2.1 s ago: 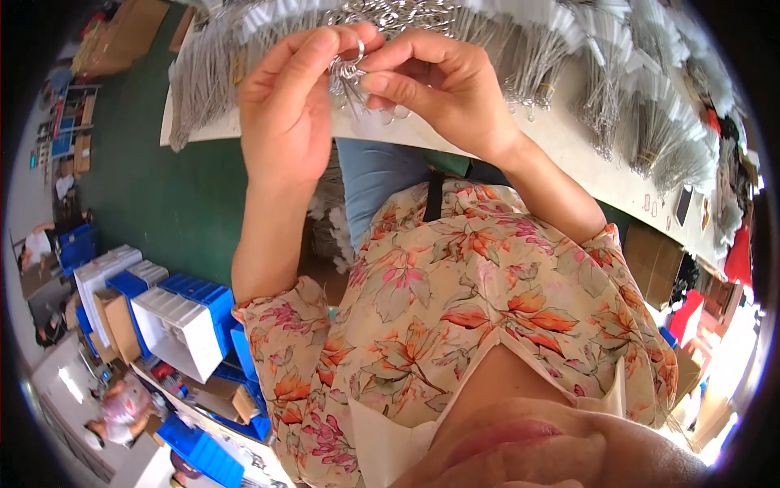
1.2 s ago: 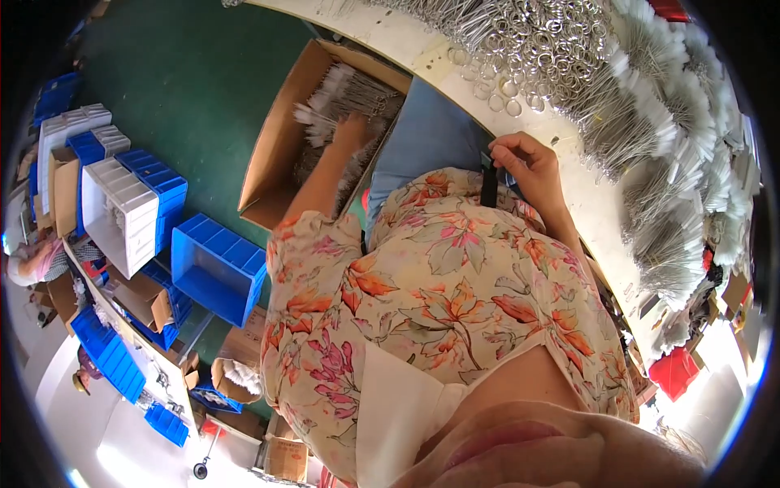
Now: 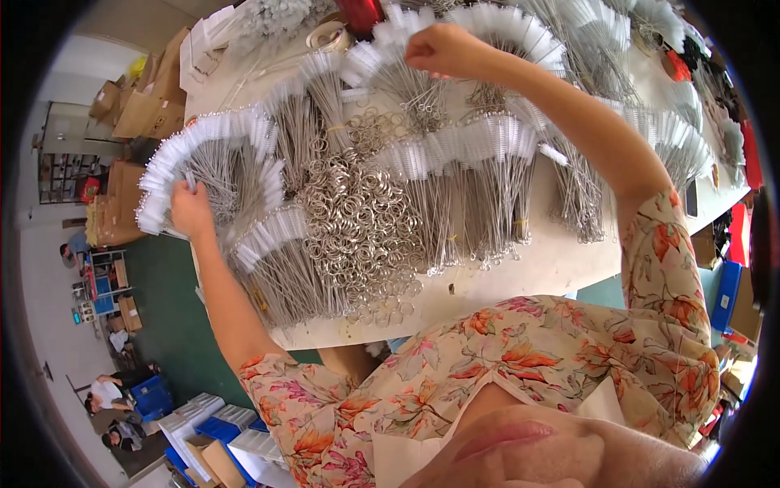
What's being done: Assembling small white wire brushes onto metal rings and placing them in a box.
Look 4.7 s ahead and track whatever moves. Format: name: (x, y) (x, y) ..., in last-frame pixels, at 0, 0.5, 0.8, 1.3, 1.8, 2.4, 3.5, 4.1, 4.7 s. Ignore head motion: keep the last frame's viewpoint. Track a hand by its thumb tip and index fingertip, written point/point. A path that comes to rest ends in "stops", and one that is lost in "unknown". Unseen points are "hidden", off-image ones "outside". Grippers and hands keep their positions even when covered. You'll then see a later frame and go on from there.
bunch of white wire brushes: hidden hidden hidden hidden hidden hidden outside (579, 195) (506, 254)
left hand: (194, 185)/(187, 188) (153, 126)/(153, 129) (265, 89)/(255, 98) (277, 108)/(272, 114) (322, 164)/(317, 174) (423, 273)/(422, 275) (401, 255)/(422, 257) (512, 224)/(517, 207) (535, 241)/(536, 235)
right hand: (412, 65)/(414, 65) (374, 33)/(379, 34) outside (594, 33)/(594, 31) (596, 45)/(600, 42) outside/(650, 5) outside (563, 196)/(546, 181) (573, 223)/(558, 215)

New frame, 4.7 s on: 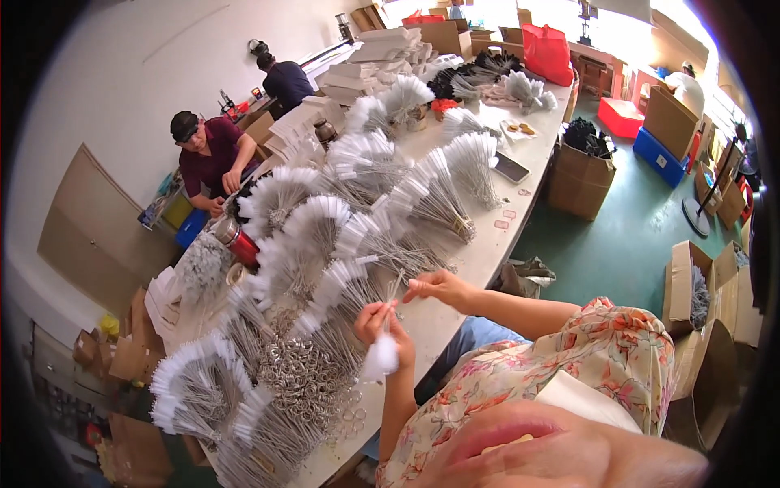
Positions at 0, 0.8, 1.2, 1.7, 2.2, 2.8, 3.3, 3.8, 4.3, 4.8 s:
bunch of white wire brushes: (385, 334) (469, 308) (469, 342) (477, 291) (421, 335) (431, 337) (437, 348) (410, 322) (369, 348) (373, 350)
metal ring: hidden hidden hidden hidden (384, 343) (384, 357) (376, 348) (366, 337) (327, 365) (332, 368)
left hand: (389, 309)/(384, 305) (426, 347)/(418, 342) (416, 369)/(409, 362) (321, 363)/(318, 365) (378, 338)/(381, 335) (182, 427)/(177, 392) (216, 483)/(171, 451) unknown
right hand: (410, 280)/(405, 286) (442, 334)/(445, 334) (435, 353)/(443, 359) (441, 325)/(439, 327) (392, 343)/(395, 346) (393, 363)/(392, 365) (397, 372)/(399, 372) (377, 346)/(374, 344) (348, 371)/(341, 369) (352, 375)/(347, 373)

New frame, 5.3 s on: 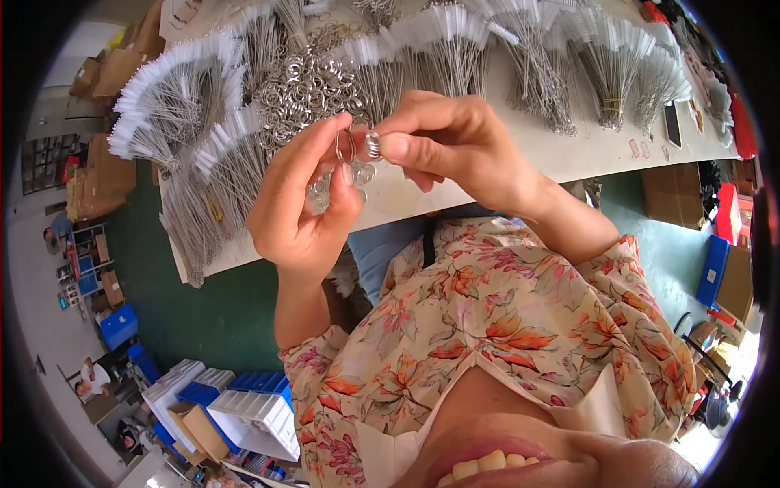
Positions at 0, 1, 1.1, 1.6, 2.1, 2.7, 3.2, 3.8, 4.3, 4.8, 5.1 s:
bunch of white wire brushes: (408, 151) (476, 170) (476, 170) (469, 171) stops
metal ring: (346, 146) (402, 196) stops
bunch of thin white wire brushes: hidden hidden hidden hidden hidden hidden hidden (698, 74) (530, 10) (487, 45) (497, 63)
left hand: (349, 161)/(334, 121) (182, 201)/(180, 199) (183, 208)/(180, 213) (183, 224)/(183, 231) (183, 229)/(187, 232) (222, 164)/(223, 172) (185, 140)/(184, 135) (256, 135)/(268, 126) (525, 46)/(519, 40) (495, 76)/(507, 82) (509, 99)/(515, 107)
right hand: (387, 157)/(373, 153) (422, 192)/(419, 190) (421, 195)/(416, 192) (426, 77)/(422, 71) (401, 58)/(411, 46) outside (506, 34)/(506, 31) (698, 61)/(690, 55) (553, 19)/(530, 18) (553, 36)/(528, 44) (562, 38)/(535, 56)

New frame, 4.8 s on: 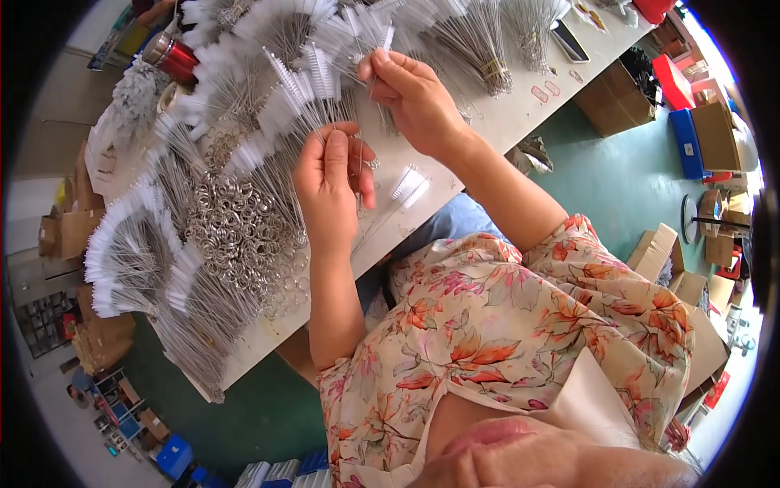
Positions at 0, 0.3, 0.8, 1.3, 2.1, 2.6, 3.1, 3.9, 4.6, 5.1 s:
bunch of white wire brushes: (389, 211) (389, 211) (389, 211) (389, 211) (389, 211) hidden hidden (402, 200) (343, 261) (338, 265)
metal ring: (333, 271) (333, 271) (333, 271) (333, 271) hidden hidden hidden (302, 264) (303, 272) (297, 269)
bunch of thin white wire brushes: (322, 107) (340, 117) (364, 108) (295, 137) (288, 114) (360, 224) (338, 239) (372, 228) (335, 273) (332, 275)
left hand: (342, 133)/(360, 127) (366, 146)/(379, 146) (376, 142)/(385, 138) (309, 166)/(327, 154) (318, 139)/(310, 119) (351, 201)/(344, 190) (339, 266)/(313, 223) (299, 267)/(298, 263) (294, 286)/(284, 263) (293, 283)/(277, 261)
right hand: (376, 55)/(359, 79) (376, 57)/(365, 90) (384, 82)/(375, 91) outside (315, 117)/(294, 116) (324, 134)/(308, 151) (331, 244)/(338, 250) (343, 270)/(341, 266) (324, 278)/(331, 282) (319, 273)/(325, 277)

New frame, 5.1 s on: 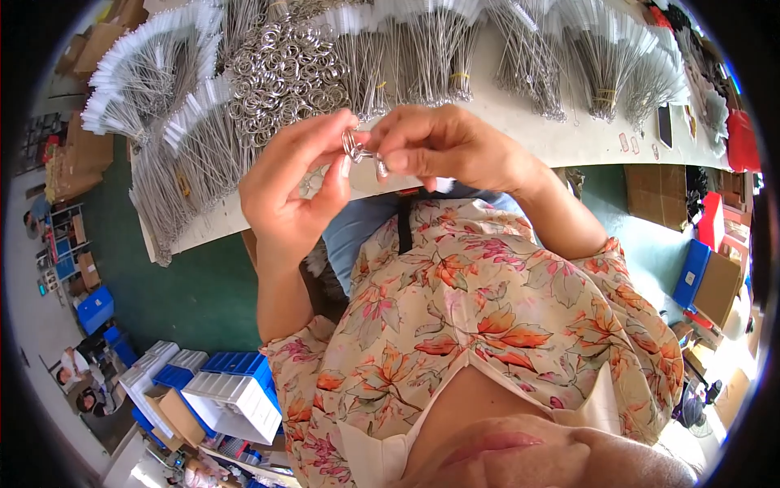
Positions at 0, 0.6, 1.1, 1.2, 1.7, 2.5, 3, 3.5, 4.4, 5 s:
bunch of white wire brushes: (392, 165) (358, 173) (295, 166) (278, 165) (246, 265) (295, 285) hidden hidden hidden hidden
metal ring: (351, 144) (324, 133) (286, 144) (274, 144) (220, 225) hidden hidden hidden hidden hidden
bunch of thin white wire brushes: (396, 168) (359, 172) (302, 161) (287, 158) (255, 251) (297, 281) hidden hidden hidden hidden
left hand: (345, 154)/(349, 117) (306, 142)/(300, 94) (256, 140)/(272, 129) (248, 152)/(261, 136) (203, 238)/(209, 220) (313, 244)/(314, 243) (291, 240)/(291, 240) (148, 81)/(137, 88) (221, 37)/(216, 43) (137, 32)/(144, 27)
right hand: (387, 157)/(383, 166) (344, 137)/(342, 138) (321, 155)/(313, 151) (306, 153)/(299, 150) (239, 235)/(236, 230) (348, 197)/(345, 192) (345, 202)/(343, 200) (382, 49)/(379, 44) unknown

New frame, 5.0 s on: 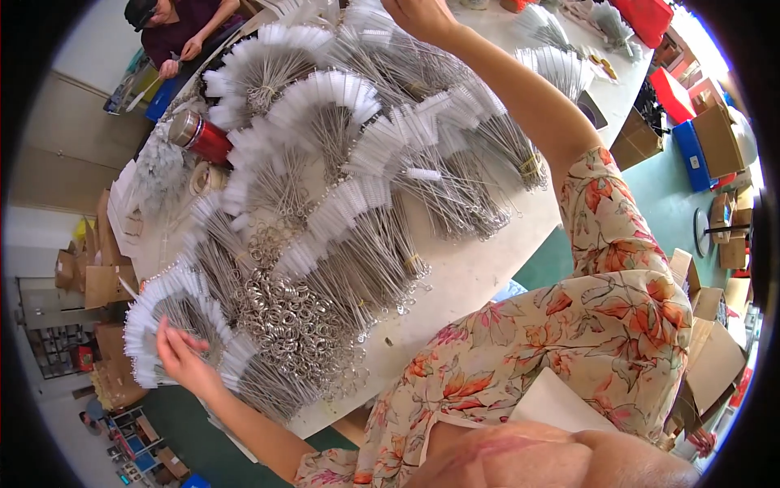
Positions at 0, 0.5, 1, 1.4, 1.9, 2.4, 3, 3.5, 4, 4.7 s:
bunch of white wire brushes: (297, 48) (360, 39) (268, 254) (402, 334) (459, 246) (465, 231) (374, 317) (381, 315) (340, 374) (345, 369)
metal ring: hidden hidden hidden hidden hidden hidden (304, 331) (329, 349) (328, 376) (329, 368)
left hand: (168, 330)/(166, 318) (256, 390)/(266, 379) (302, 298)/(295, 282) (378, 309)/(371, 313) (412, 320)/(404, 311) (313, 326)/(304, 326) (298, 333)/(300, 324) (319, 354)/(316, 343) (333, 379)/(311, 376) (328, 373)/(320, 356)
right hand: (384, 8)/(381, 1) (373, 46)/(377, 44) (275, 258)/(271, 261) (350, 275)/(342, 289) (432, 284)/(436, 280) (429, 273)/(430, 270) (336, 339)/(332, 332) (353, 354)/(344, 355) (337, 379)/(333, 376) (353, 372)/(352, 369)

